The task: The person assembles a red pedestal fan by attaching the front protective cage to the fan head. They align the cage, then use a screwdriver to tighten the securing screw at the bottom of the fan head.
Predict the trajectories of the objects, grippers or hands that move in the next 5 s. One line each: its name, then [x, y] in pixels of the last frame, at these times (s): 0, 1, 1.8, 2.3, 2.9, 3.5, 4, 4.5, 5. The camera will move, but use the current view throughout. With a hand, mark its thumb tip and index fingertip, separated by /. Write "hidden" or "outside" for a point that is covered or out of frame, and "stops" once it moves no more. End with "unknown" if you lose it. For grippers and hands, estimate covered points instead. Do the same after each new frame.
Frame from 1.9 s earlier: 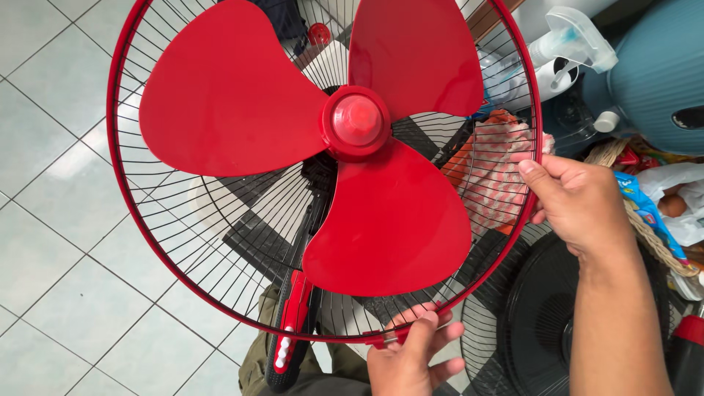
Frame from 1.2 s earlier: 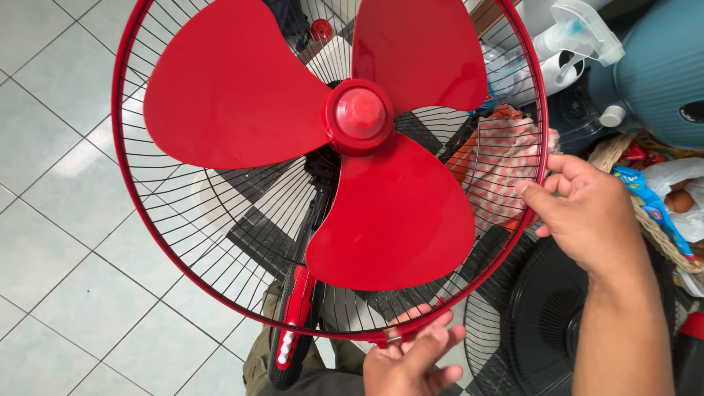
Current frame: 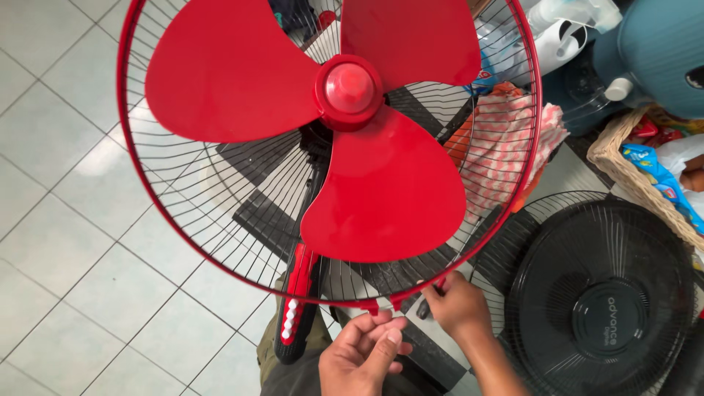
red-rimmed wire fan cage: [330, 97] [339, 118] [344, 111] stops
red and black screwdriver: [429, 303] [520, 331] [510, 309] [508, 299] [502, 288] [496, 283] [493, 279] stops
left hand: [393, 330]/[388, 315] [403, 321]/[401, 308] [396, 314]/[397, 308] [380, 314]/[383, 308] [369, 310]/[374, 305] [365, 308]/[368, 307] [363, 310]/[365, 309] stops
right hand: [424, 284]/[440, 290] [531, 342]/[524, 321] [521, 320]/[511, 299] [524, 309]/[527, 284] [527, 295]/[531, 274] [523, 295]/[517, 270] [536, 287]/[527, 264] [534, 280]/[531, 263] [544, 282]/[528, 269]

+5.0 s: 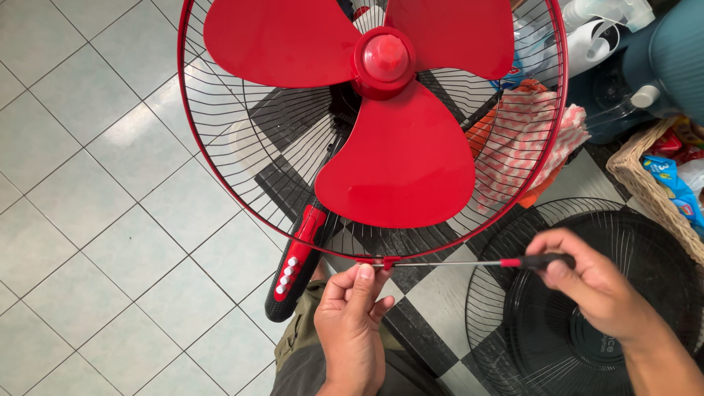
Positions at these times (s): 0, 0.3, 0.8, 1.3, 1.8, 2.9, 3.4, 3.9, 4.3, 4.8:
left hand: [362, 270]/[366, 271] [361, 269]/[365, 270] [361, 268]/[364, 268] [359, 269]/[363, 269] [359, 268]/[362, 267] [353, 262]/[360, 264] [352, 261]/[359, 264] [352, 260]/[359, 265] [351, 261]/[359, 265] [346, 259]/[354, 263]

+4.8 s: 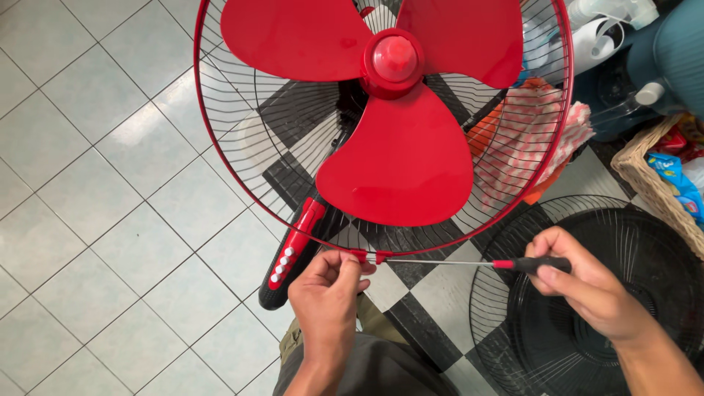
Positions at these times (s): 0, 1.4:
right hand: [548, 268]/[536, 261] [545, 264]/[534, 276]

